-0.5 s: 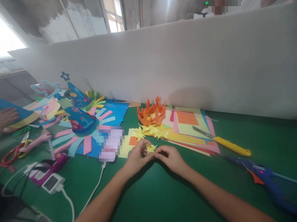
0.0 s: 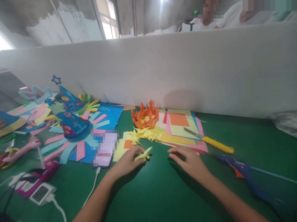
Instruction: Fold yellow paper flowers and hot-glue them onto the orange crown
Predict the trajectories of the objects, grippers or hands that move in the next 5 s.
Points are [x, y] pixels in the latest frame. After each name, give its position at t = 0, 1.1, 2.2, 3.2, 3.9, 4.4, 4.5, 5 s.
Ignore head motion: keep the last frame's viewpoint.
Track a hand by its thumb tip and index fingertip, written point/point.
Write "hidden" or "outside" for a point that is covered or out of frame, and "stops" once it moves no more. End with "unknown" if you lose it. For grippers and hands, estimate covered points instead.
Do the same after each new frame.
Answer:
yellow folded paper flower: [144, 155] [143, 152] [149, 155] [148, 157] [144, 150] [142, 146] stops
blue hot glue gun: [239, 168] [228, 159] [162, 143] [161, 144] [170, 142] [167, 155] [167, 155] [167, 158]
left hand: [145, 159]/[144, 153] [142, 148]/[140, 147] [152, 156]/[148, 152] [150, 158]/[149, 155] [146, 149]/[143, 150] [143, 146]/[141, 144] stops
right hand: [171, 154]/[168, 154] [225, 170]/[224, 168] [152, 153]/[154, 153] [152, 154]/[152, 155] [163, 152]/[160, 152] [163, 161]/[168, 171] [164, 161]/[167, 168] [163, 165]/[163, 158]

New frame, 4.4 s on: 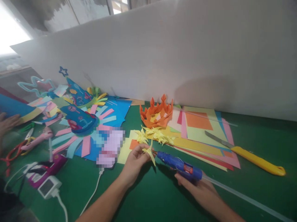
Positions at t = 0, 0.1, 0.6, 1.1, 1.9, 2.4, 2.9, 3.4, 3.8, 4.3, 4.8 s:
blue hot glue gun: [182, 167] [181, 166] [181, 168] [181, 168] [183, 165] [184, 166] [184, 165] [183, 164] [191, 157] [204, 159] [202, 160]
right hand: [177, 173]/[182, 185] [177, 173]/[180, 181] [176, 176]/[175, 166] [176, 175]/[177, 174] [177, 171]/[176, 170] [178, 172]/[177, 171] [179, 170]/[178, 171] [178, 170]/[179, 172] [183, 163]/[184, 170] [205, 167]/[210, 167] [207, 167]/[215, 166]

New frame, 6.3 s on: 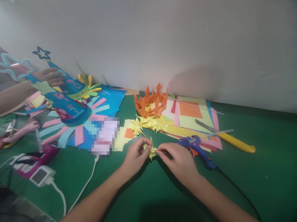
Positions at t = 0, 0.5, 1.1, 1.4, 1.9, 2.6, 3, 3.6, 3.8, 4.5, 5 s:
yellow folded paper flower: [152, 151] [153, 153] [155, 155] [155, 155] [156, 156] [154, 155] [154, 154] [154, 154] [154, 154] [153, 157] [152, 157]
left hand: [150, 146]/[151, 147] [150, 148]/[152, 150] [150, 150]/[153, 151] [151, 149]/[151, 148] [153, 149]/[152, 146] [152, 144]/[145, 143] [152, 145]/[149, 147] stops

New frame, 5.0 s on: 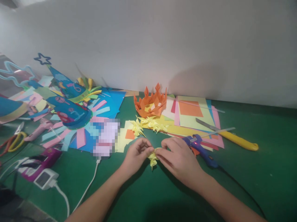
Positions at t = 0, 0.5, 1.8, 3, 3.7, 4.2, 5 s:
yellow folded paper flower: [153, 158] [153, 150] [153, 150] [154, 150] [154, 152] [153, 147] [151, 149]
left hand: [153, 147]/[150, 147] [156, 155]/[151, 144] [156, 156]/[151, 146] [158, 155]/[156, 152] [158, 158]/[157, 151] [153, 151]/[151, 146] [153, 149]/[153, 147]
right hand: [159, 152]/[161, 158] [161, 150]/[161, 154] [160, 151]/[160, 155] [162, 151]/[160, 154] [160, 152]/[160, 156] [159, 152]/[155, 143] [161, 151]/[156, 148]

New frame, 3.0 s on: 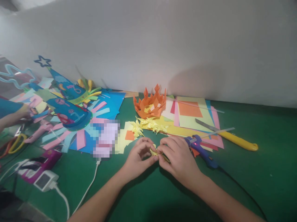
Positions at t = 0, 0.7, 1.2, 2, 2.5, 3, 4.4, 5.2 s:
yellow folded paper flower: [154, 151] [153, 153] [152, 148] [151, 150] [153, 151] [153, 153] [146, 157] [145, 158]
left hand: [158, 156]/[156, 153] [158, 159]/[157, 152] [152, 152]/[151, 147] [153, 150]/[152, 148] [150, 150]/[152, 150] [150, 152]/[151, 152] [145, 145]/[147, 147] [142, 154]/[141, 156]
right hand: [162, 151]/[160, 155] [160, 153]/[160, 157] [159, 153]/[154, 144] [161, 152]/[155, 149] [159, 154]/[153, 152] [160, 153]/[152, 149] [160, 150]/[157, 153] [156, 170]/[155, 171]

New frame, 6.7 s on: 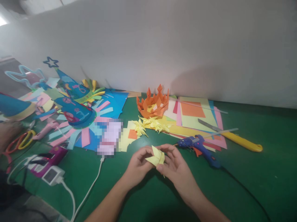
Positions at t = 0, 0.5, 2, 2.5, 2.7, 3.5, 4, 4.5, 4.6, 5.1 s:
yellow folded paper flower: [157, 158] [156, 164] [156, 167] [155, 168] [154, 167] [150, 158] [156, 161] [159, 160] [159, 160] [162, 153]
left hand: [158, 160]/[155, 158] [156, 168]/[155, 161] [152, 163]/[151, 163] [153, 163]/[149, 162] [152, 162]/[146, 157] [152, 158]/[154, 157] [155, 154]/[157, 149] [156, 153]/[155, 143] [156, 152]/[155, 142] [159, 147]/[158, 140]
right hand: [158, 164]/[162, 150] [155, 172]/[158, 158] [157, 157]/[161, 164] [156, 159]/[160, 166] [156, 158]/[158, 165] [159, 157]/[155, 155] [162, 153]/[159, 154] [163, 150]/[160, 153] [162, 149]/[161, 153] [167, 142]/[167, 145]

